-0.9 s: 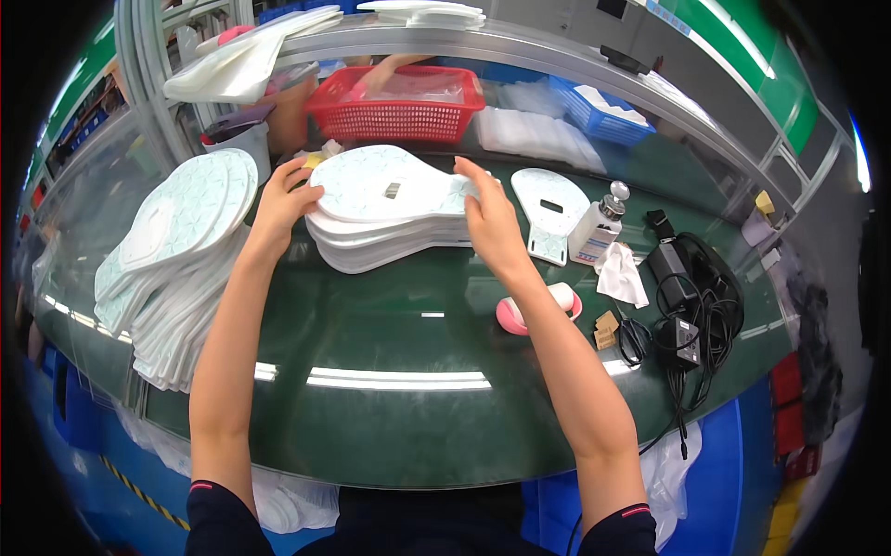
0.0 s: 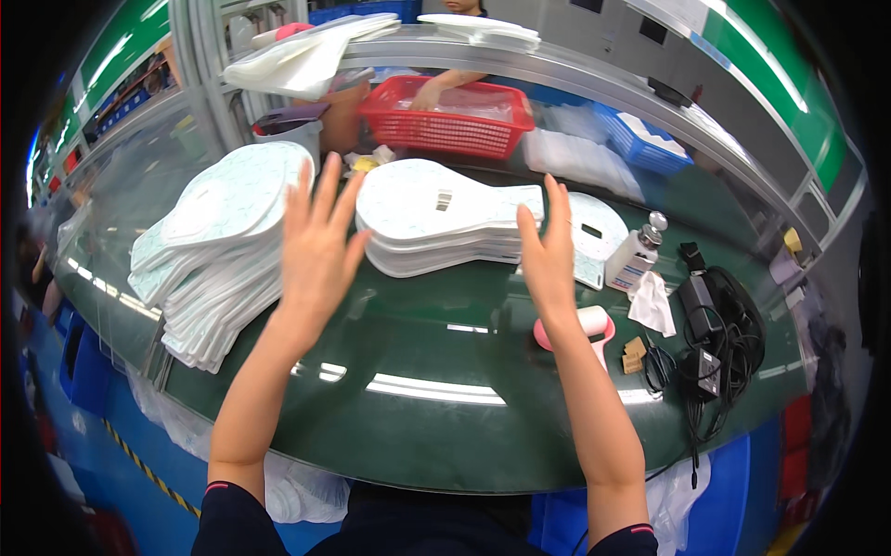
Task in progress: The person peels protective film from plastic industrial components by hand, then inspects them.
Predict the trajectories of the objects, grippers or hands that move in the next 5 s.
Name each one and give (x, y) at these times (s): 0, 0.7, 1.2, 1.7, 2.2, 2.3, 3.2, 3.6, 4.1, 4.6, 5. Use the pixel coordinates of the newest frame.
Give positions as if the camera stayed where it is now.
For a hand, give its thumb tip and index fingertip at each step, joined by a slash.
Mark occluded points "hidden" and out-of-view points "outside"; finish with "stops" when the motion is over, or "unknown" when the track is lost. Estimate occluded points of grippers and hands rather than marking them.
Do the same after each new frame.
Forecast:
white paddle-shaped plastic panel with teal floral pattern: (223, 192) (245, 197) (459, 383) (527, 404) (567, 401) (567, 404) (561, 403) (537, 412) (579, 402) (552, 405) (501, 390)
left hand: (360, 231)/(356, 170) (198, 205)/(195, 192) (444, 412)/(452, 391) (442, 395)/(436, 347) (479, 464)/(470, 386) (480, 468)/(473, 389) (478, 459)/(477, 410) (437, 433)/(465, 425) (477, 488)/(491, 446) (471, 451)/(471, 401) (438, 428)/(429, 371)
right hand: (527, 210)/(550, 181) (526, 364)/(518, 325) (497, 472)/(497, 393) (571, 434)/(560, 400) (657, 457)/(655, 412) (661, 461)/(656, 411) (646, 449)/(637, 404) (632, 422)/(604, 385) (625, 444)/(653, 409) (652, 430)/(633, 397) (677, 412)/(662, 367)

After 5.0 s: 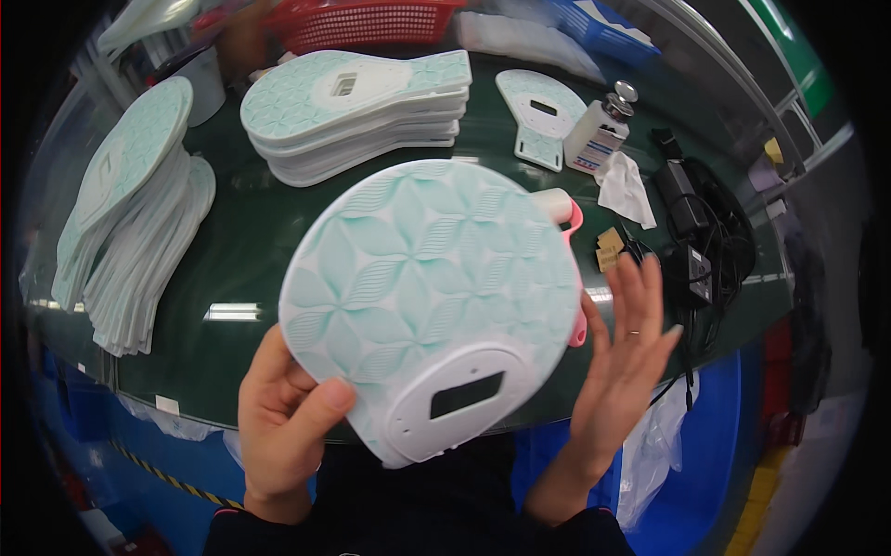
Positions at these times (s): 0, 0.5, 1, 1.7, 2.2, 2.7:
white paddle-shaped plastic panel with teal floral pattern: (434, 317) (409, 327) (461, 381) (446, 390) (435, 345) (480, 327)
left hand: (342, 389)/(326, 303) (338, 388)/(323, 315) (390, 445)/(376, 363) (400, 460)/(389, 382) (333, 420)/(319, 319) (366, 438)/(323, 332)

